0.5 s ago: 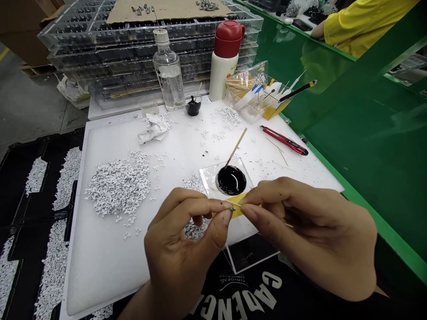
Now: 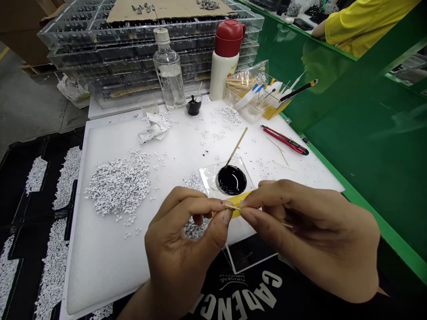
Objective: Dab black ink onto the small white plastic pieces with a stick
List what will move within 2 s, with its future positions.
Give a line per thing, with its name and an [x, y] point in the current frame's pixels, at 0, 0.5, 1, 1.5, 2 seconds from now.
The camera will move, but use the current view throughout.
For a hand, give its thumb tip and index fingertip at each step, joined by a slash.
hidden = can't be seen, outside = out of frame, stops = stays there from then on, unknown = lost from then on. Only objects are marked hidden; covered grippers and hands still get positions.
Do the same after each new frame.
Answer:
thin wooden toothpick: [240, 209] [287, 165] hidden hidden hidden
thin ink-tipped stick: hidden [262, 190] [254, 186] [279, 176] hidden
right hand: [241, 207]/[242, 216] [292, 167]/[290, 169] [255, 182]/[251, 183] [272, 170]/[271, 160] unknown

